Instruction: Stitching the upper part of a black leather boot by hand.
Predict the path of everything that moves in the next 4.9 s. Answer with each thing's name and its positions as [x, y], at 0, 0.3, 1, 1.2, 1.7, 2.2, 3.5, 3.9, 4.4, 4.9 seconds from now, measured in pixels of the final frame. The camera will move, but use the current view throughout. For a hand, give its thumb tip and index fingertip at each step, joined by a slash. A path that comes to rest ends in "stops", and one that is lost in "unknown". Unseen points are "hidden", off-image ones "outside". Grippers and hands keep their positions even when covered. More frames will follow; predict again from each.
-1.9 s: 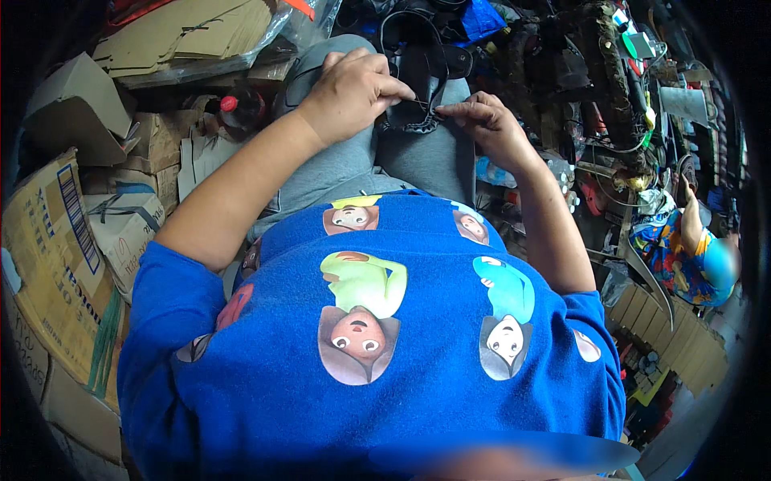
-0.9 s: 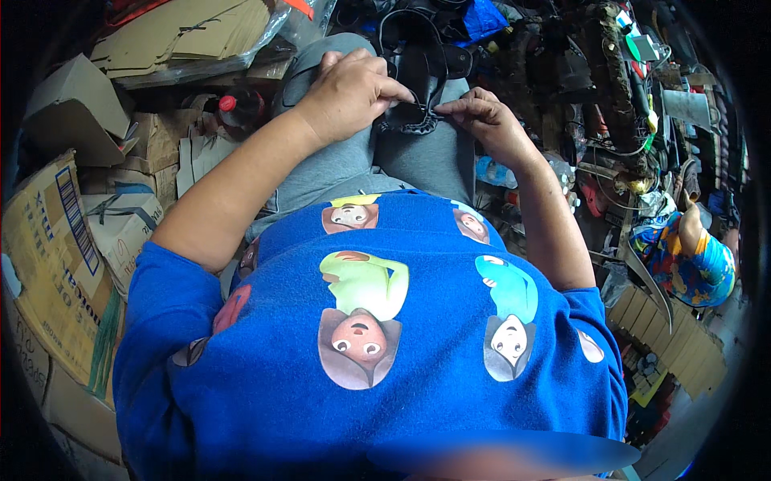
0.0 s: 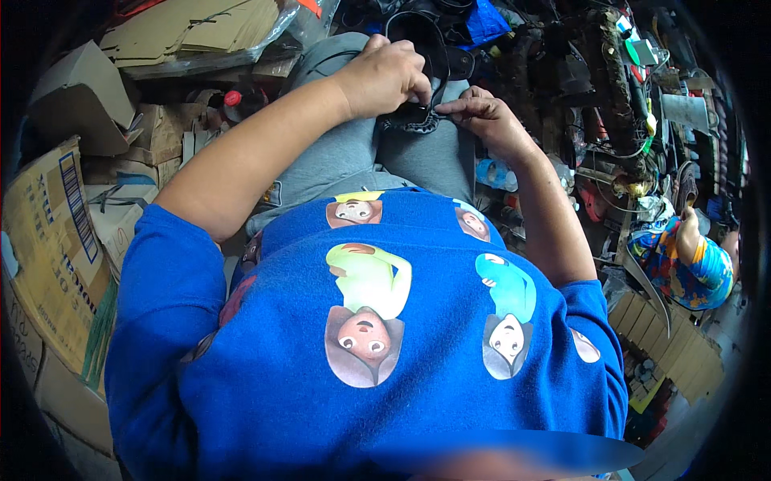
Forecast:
black stitching thread: [331, 58] [416, 97] [452, 108] [451, 114] [462, 103] [337, 60] [322, 47] [320, 47] hidden hidden
steel sewing needle: [418, 106] [416, 106] [461, 111] hidden hidden hidden [449, 98] [442, 112] [436, 110] hidden
left hand: [410, 99]/[419, 100] [398, 107]/[404, 97] [398, 103]/[398, 100] [409, 103]/[409, 99] [407, 112]/[412, 111] [392, 105]/[401, 105] [427, 97]/[439, 74] [425, 103]/[429, 83] [416, 108]/[432, 105] [409, 99]/[430, 95]
right hand: [455, 123]/[438, 109] [450, 125]/[440, 107] [460, 119]/[462, 115] [462, 132]/[466, 124] [492, 99]/[494, 92] [462, 116]/[452, 110] [468, 104]/[463, 97] [453, 116]/[446, 106] [450, 124]/[442, 113] [451, 115]/[440, 113]

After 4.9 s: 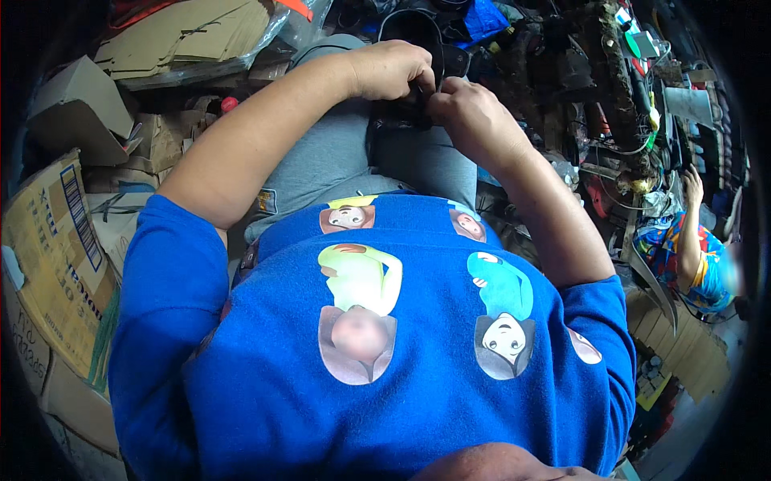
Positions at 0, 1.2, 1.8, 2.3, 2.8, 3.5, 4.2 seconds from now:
black stitching thread: hidden [387, 93] [422, 105] [450, 116] [445, 106] [444, 109] [441, 95]
steel sewing needle: hidden hidden hidden hidden hidden [468, 117] [447, 110]
left hand: [404, 99]/[426, 95] [288, 21]/[283, 50] [434, 93]/[436, 65] [441, 94]/[431, 68] [441, 95]/[431, 82] [428, 88]/[432, 84] [427, 91]/[435, 89]
right hand: [448, 115]/[436, 113] [482, 144]/[492, 156] [439, 110]/[446, 107] [470, 137]/[485, 141] [457, 128]/[475, 134] [479, 146]/[485, 148] [473, 123]/[457, 109]

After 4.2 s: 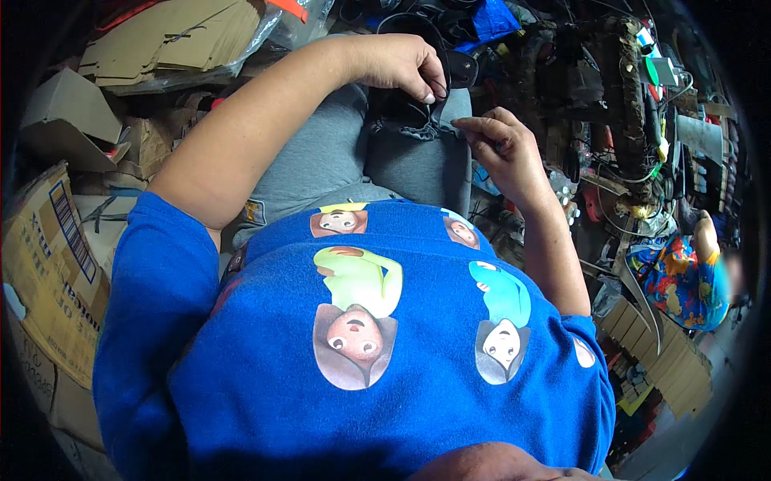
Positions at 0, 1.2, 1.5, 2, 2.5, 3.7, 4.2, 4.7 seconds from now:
black leather boot upper: [412, 82] [405, 79] [409, 82] [414, 78] [416, 76] [414, 75] [421, 73] [421, 69]
black stitching thread: [443, 108] [429, 104] [398, 89] [339, 80] [282, 94] [276, 97] [310, 72] [452, 129]
steel sewing needle: [448, 125] [438, 117] [352, 72] [186, 30] [416, 108] [416, 110] [435, 118] hidden
left hand: [429, 104]/[437, 101] [417, 112]/[432, 101] [385, 57]/[407, 41] [157, 48]/[178, 29] [384, 104]/[396, 97] [400, 115]/[403, 105] [413, 112]/[408, 105] [412, 105]/[416, 106]
right hand: [475, 141]/[459, 125] [454, 125]/[439, 114] [444, 128]/[439, 115] [458, 145]/[441, 124] [465, 139]/[444, 119] [447, 131]/[437, 112] [443, 123]/[446, 122] [470, 147]/[475, 144]

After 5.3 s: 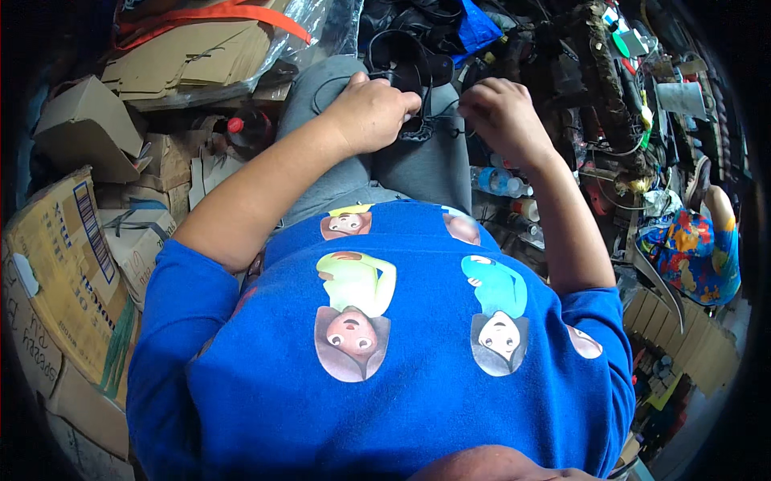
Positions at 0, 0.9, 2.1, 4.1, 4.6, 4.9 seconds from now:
black stitching thread: [443, 113] [411, 128] hidden [417, 114] [411, 116] [340, 110]
steel sewing needle: hidden [449, 134] [436, 120] hidden hidden hidden
left hand: [400, 119]/[405, 115] [351, 129]/[349, 124] [421, 119]/[421, 108] [345, 58]/[353, 65] [291, 57]/[300, 78] [269, 66]/[281, 43]
right hand: [468, 110]/[465, 102] [468, 130]/[468, 133] [446, 126]/[439, 117] [458, 123]/[473, 132] [486, 145]/[493, 153] [531, 132]/[509, 130]

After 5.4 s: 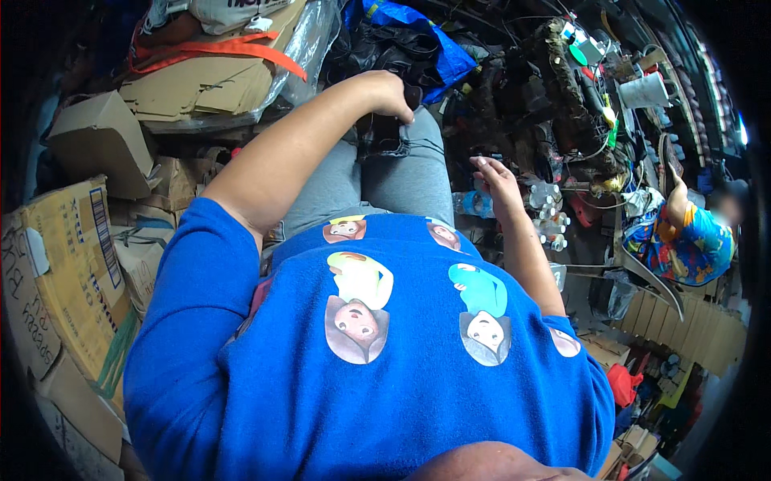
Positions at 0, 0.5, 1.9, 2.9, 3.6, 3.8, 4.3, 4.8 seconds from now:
black leather boot upper: [388, 124] [393, 108] [386, 122] stops
black stitching thread: [424, 144] [424, 144] [410, 148] [373, 149] [300, 124] [305, 124] [304, 124] [332, 132]
steel sewing needle: hidden hidden hidden hidden [390, 142] [399, 150] stops
left hand: [408, 125]/[390, 104] [412, 143]/[404, 129] [407, 139]/[415, 134] [339, 138]/[341, 123] [368, 144]/[376, 140] [377, 146]/[388, 144] [377, 146]/[388, 146] [389, 155]/[390, 149]
right hand: [479, 158]/[472, 157] [411, 156]/[423, 159] [434, 166]/[426, 155] [427, 164]/[418, 153] [433, 169]/[415, 155] [438, 163]/[416, 150] [431, 161]/[414, 151] [428, 166]/[411, 154]

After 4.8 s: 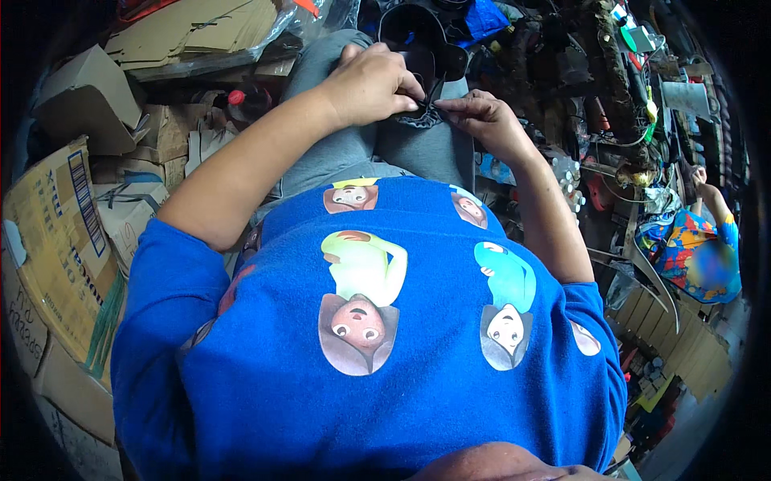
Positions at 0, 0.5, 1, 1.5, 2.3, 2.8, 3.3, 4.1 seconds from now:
black stitching thread: [348, 73] [381, 86] [414, 100] [431, 73] [421, 101] [437, 105] [452, 108] hidden
steel sewing needle: [426, 103] [420, 101] [414, 99] [417, 100] [421, 101] [429, 105] [465, 124] hidden
left hand: [412, 104]/[414, 98] [423, 101]/[416, 93] [398, 96]/[402, 89] [430, 39]/[433, 32] [396, 95]/[408, 89] [418, 100]/[418, 93] [405, 98]/[405, 94] [402, 100]/[409, 96]
right hand: [454, 121]/[437, 106] [452, 122]/[438, 105] [457, 126]/[439, 106] [446, 122]/[438, 106] [443, 122]/[436, 106] [437, 107]/[437, 103] [463, 127]/[466, 123] [453, 105]/[452, 100]

